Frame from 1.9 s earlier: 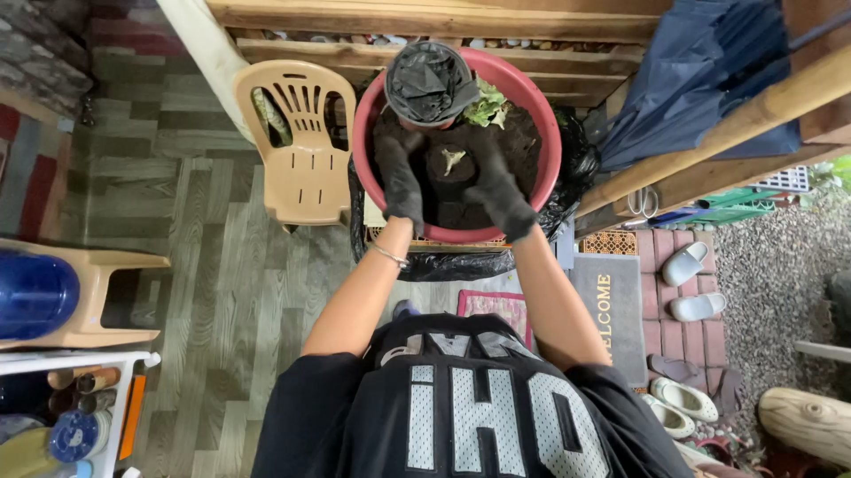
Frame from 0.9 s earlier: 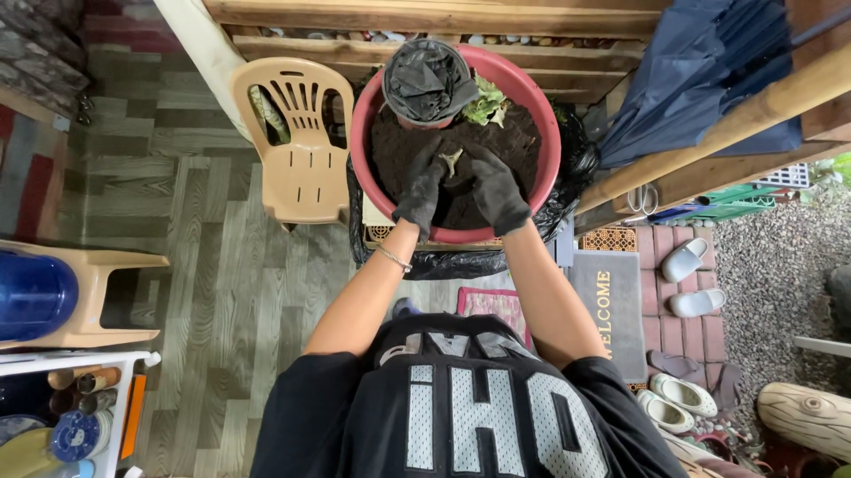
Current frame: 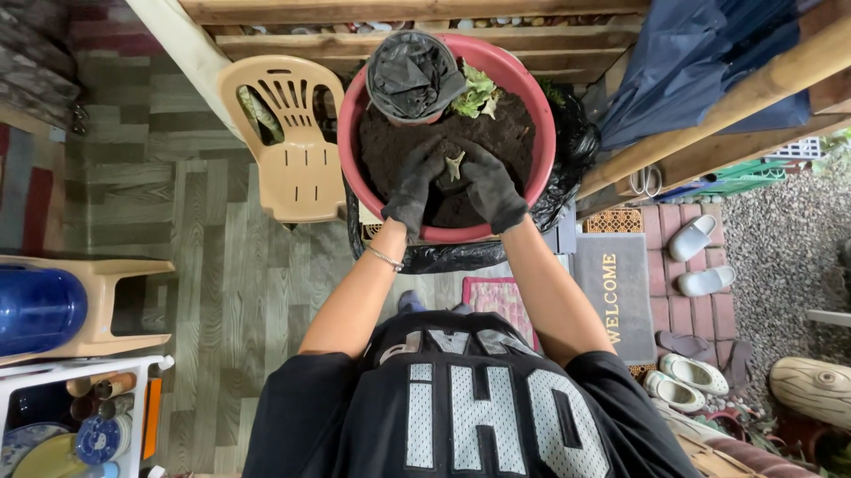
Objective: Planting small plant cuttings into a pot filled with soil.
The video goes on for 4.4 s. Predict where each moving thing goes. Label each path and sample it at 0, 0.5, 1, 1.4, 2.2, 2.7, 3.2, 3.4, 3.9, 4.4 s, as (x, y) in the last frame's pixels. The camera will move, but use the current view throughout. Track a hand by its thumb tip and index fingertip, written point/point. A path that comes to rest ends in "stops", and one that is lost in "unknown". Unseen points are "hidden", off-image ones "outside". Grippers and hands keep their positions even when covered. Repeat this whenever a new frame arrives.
left hand: (440, 161)/(442, 136) (443, 155)/(451, 150) (445, 163)/(446, 149) (442, 157)/(442, 151) (449, 173)/(438, 147) (445, 166)/(436, 146) (427, 156)/(433, 148) (427, 157)/(431, 148) (434, 150)/(444, 143) (452, 148)/(458, 142)
right hand: (467, 173)/(454, 145) (475, 155)/(466, 142) (457, 157)/(450, 150) (458, 156)/(451, 147) (465, 175)/(456, 149) (461, 173)/(457, 148) (461, 178)/(458, 150) (460, 176)/(459, 152) (464, 173)/(462, 148) (472, 160)/(467, 153)

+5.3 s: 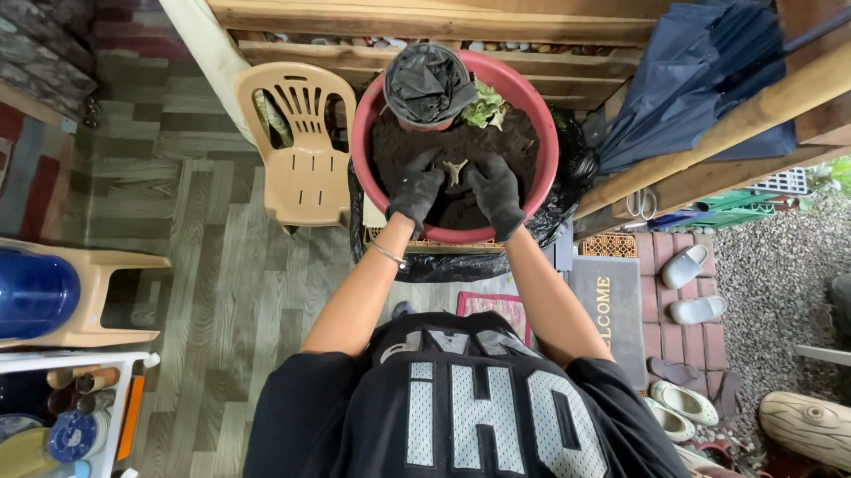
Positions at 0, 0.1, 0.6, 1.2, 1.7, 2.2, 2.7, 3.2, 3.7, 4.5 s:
left hand: (439, 171)/(439, 151) (438, 170)/(439, 149) (437, 167)/(436, 153) (436, 165)/(438, 153) (437, 163)/(436, 153) (425, 155)/(433, 147) (429, 156)/(437, 147) (442, 159)/(438, 144) stops
right hand: (472, 173)/(472, 155) (471, 173)/(473, 157) (486, 164)/(485, 151) (476, 207)/(479, 193) (501, 168)/(487, 151) (469, 214)/(472, 207) (452, 168)/(448, 152) (479, 173)/(477, 163) (465, 148)/(453, 134) (470, 152)/(467, 144)

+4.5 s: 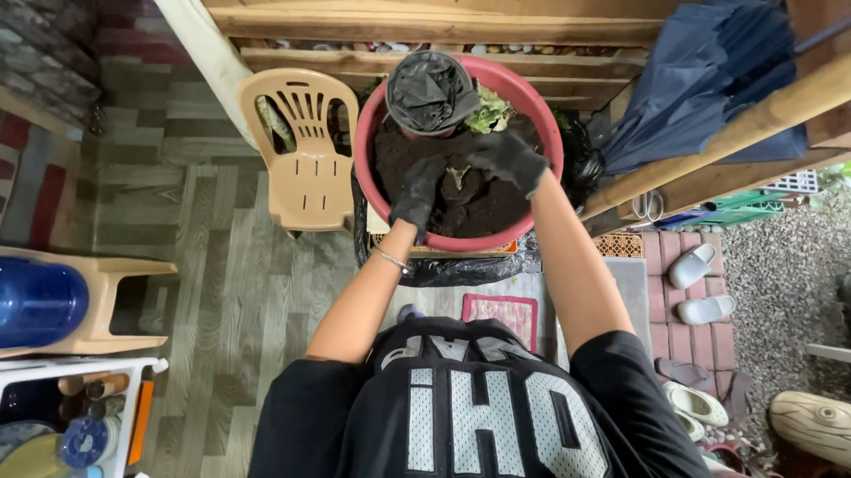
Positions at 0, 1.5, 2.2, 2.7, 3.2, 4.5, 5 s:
left hand: (439, 165)/(443, 157) (451, 185)/(437, 155) (438, 176)/(443, 162) (441, 173)/(443, 166) (439, 169)/(441, 160) (446, 167)/(448, 157) (451, 169)/(447, 155)
right hand: (472, 156)/(469, 149) (467, 184)/(463, 157) (478, 158)/(474, 158) (451, 164)/(452, 161) (472, 170)/(470, 161) (473, 178)/(467, 159) (483, 173)/(479, 144)

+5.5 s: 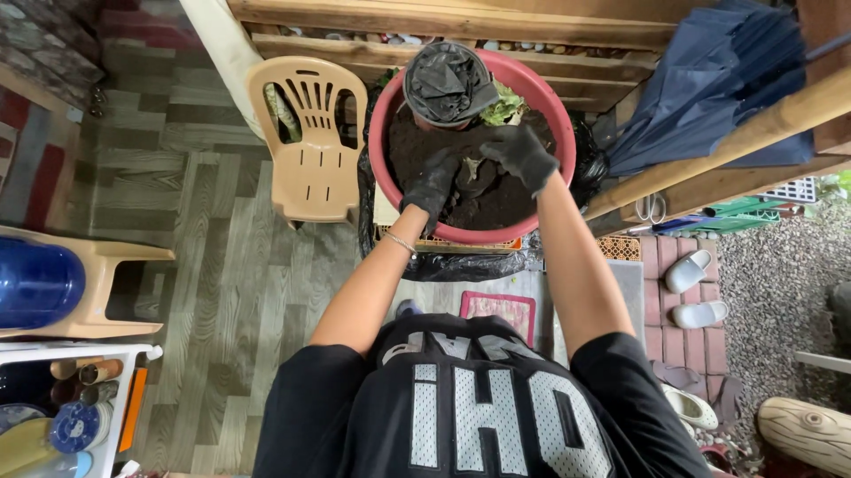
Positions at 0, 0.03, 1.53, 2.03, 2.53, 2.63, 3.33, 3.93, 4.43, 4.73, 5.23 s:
small black grow bag with soil and plant cutting: (473, 173) (474, 173) (467, 171) (469, 173) (471, 170) (471, 172) (472, 154) (472, 159) (482, 165) stops
left hand: (456, 160)/(457, 151) (457, 160)/(459, 151) (455, 171)/(454, 146) (453, 162)/(456, 151) (454, 153)/(456, 156) (455, 158)/(453, 159) (441, 153)/(461, 149) (429, 149)/(458, 147) (447, 150)/(473, 148) (449, 157)/(469, 152) (455, 153)/(476, 152)
right hand: (484, 146)/(482, 136) (482, 147)/(480, 137) (476, 188)/(479, 156) (468, 202)/(484, 153) (477, 196)/(488, 156) (471, 198)/(488, 155) (474, 189)/(493, 137) (455, 191)/(498, 132) (460, 197)/(494, 139) (468, 203)/(495, 137) (509, 162)/(496, 138)

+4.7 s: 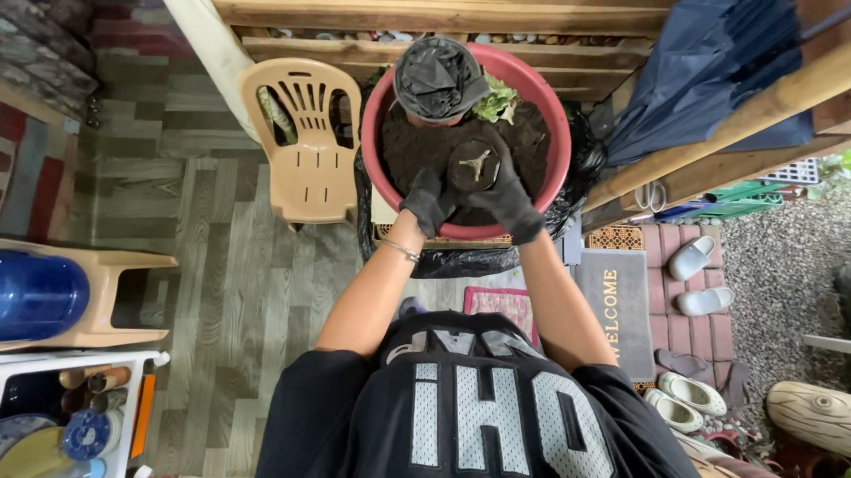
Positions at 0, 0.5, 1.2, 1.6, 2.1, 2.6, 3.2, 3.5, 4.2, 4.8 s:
small black grow bag with soil and plant cutting: (473, 167) (476, 164) (478, 163) (472, 167) (474, 174) (478, 174) (478, 175) (475, 156) (473, 152) (539, 150)
left hand: (440, 155)/(461, 148) (446, 150)/(467, 148) (470, 165)/(464, 135) (467, 169)/(458, 140) (461, 170)/(467, 143) (467, 171)/(466, 144) (462, 162)/(469, 137) (457, 150)/(461, 130) (426, 147)/(438, 135) (398, 225)/(396, 201)
right hand: (461, 201)/(484, 132) (499, 158)/(485, 134) (505, 154)/(485, 135) (499, 158)/(480, 141) (496, 164)/(478, 142) (489, 159)/(476, 145) (484, 154)/(475, 147) (471, 182)/(483, 130) (455, 180)/(488, 121) (525, 168)/(552, 130)

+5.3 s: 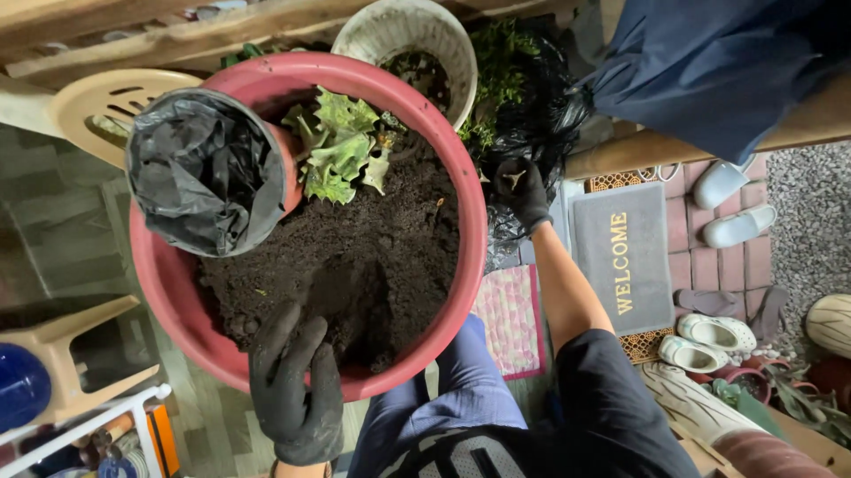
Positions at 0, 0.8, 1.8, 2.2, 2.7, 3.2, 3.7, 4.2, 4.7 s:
crumpled black plastic grow bag: hidden hidden (422, 140) (442, 176) (466, 200) (405, 178) (416, 199) (442, 195) (467, 208)
left hand: (325, 347)/(319, 323) (428, 273)/(426, 260) (406, 111)/(387, 98) (444, 161)/(424, 151) (445, 205)/(457, 191) (370, 176)/(375, 155) (376, 193)/(386, 176) (422, 197)/(426, 177) (466, 203)/(468, 173)
right hand: (496, 185)/(515, 161) (481, 207)/(477, 191) (447, 238)/(462, 214) (488, 197)/(488, 188) (487, 185)/(497, 180) (431, 211)/(435, 183) (422, 227)/(417, 192) (467, 236)/(466, 211) (469, 194)/(466, 177)

